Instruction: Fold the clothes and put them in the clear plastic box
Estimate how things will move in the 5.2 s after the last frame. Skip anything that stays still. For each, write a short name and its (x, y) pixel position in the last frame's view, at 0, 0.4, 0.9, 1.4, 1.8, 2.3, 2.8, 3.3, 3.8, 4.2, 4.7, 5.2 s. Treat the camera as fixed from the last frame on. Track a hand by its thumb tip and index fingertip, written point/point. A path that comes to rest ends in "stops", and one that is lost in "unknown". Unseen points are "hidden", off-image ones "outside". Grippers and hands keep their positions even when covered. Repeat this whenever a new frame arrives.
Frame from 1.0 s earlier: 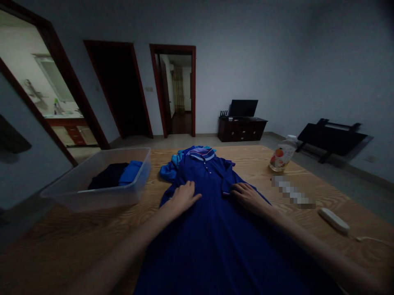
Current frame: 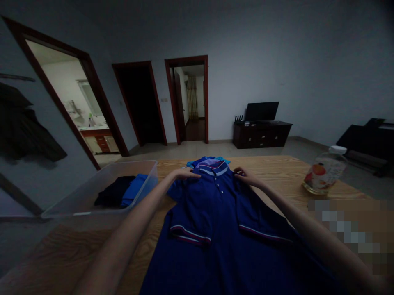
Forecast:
navy blue polo shirt: (225, 234) (225, 233) (227, 247) (227, 247) (227, 246) (232, 233) (238, 257) (231, 258) (231, 262) (232, 273) (233, 273) (238, 277)
right hand: (232, 174)/(233, 172) (227, 171)/(225, 167) (236, 179)/(231, 177) (232, 181)/(232, 179) (233, 173)/(235, 168) (234, 143)/(238, 138) (268, 208)/(270, 204) outside outside outside outside outside

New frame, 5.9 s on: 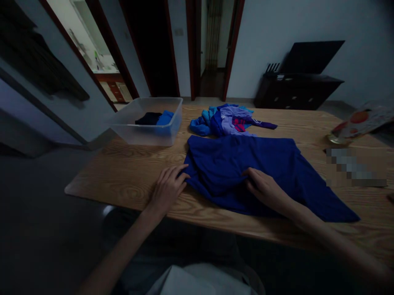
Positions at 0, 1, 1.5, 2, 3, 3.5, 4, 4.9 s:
navy blue polo shirt: (251, 174) (241, 175) (246, 178) (240, 180) (244, 167) (239, 164) (230, 154) (210, 152)
left hand: (184, 182)/(189, 179) (209, 188)/(217, 190) (213, 181)/(218, 176) (207, 146)/(204, 141) (249, 159)/(247, 143) (319, 198)/(315, 195) (250, 168)/(244, 158) (191, 166)/(185, 153)
right hand: (248, 180)/(243, 179) (303, 201)/(290, 198) (311, 202)/(297, 193) (285, 142)/(286, 141) (290, 141)/(301, 132) (289, 136)/(294, 139) unknown

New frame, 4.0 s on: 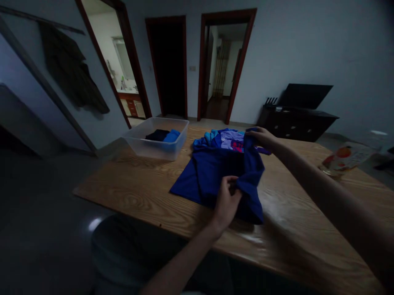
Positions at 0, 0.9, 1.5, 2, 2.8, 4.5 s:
navy blue polo shirt: (225, 174) (208, 170) (200, 205) (199, 210) (207, 188) (153, 183)
left hand: (242, 188)/(237, 179) (190, 181)/(186, 169) (169, 234)/(181, 215) (151, 236)/(175, 232) (204, 188)/(207, 176) (126, 177)/(150, 183)

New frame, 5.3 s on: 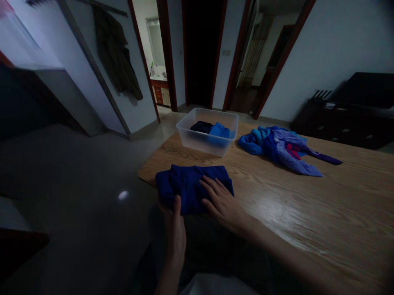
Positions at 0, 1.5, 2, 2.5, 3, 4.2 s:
navy blue polo shirt: (193, 188) (193, 181) (193, 187) (196, 184) (206, 177) (199, 172)
left hand: (177, 193)/(166, 184) (176, 182)/(160, 178) (169, 189)/(157, 187) (178, 179)/(178, 172) (198, 152)/(193, 157) (216, 191)/(206, 171)
right hand: (203, 201)/(200, 180) (199, 187)/(192, 174) (186, 178)/(178, 173) (197, 187)/(186, 180) (210, 196)/(205, 193) (212, 190)/(208, 171)

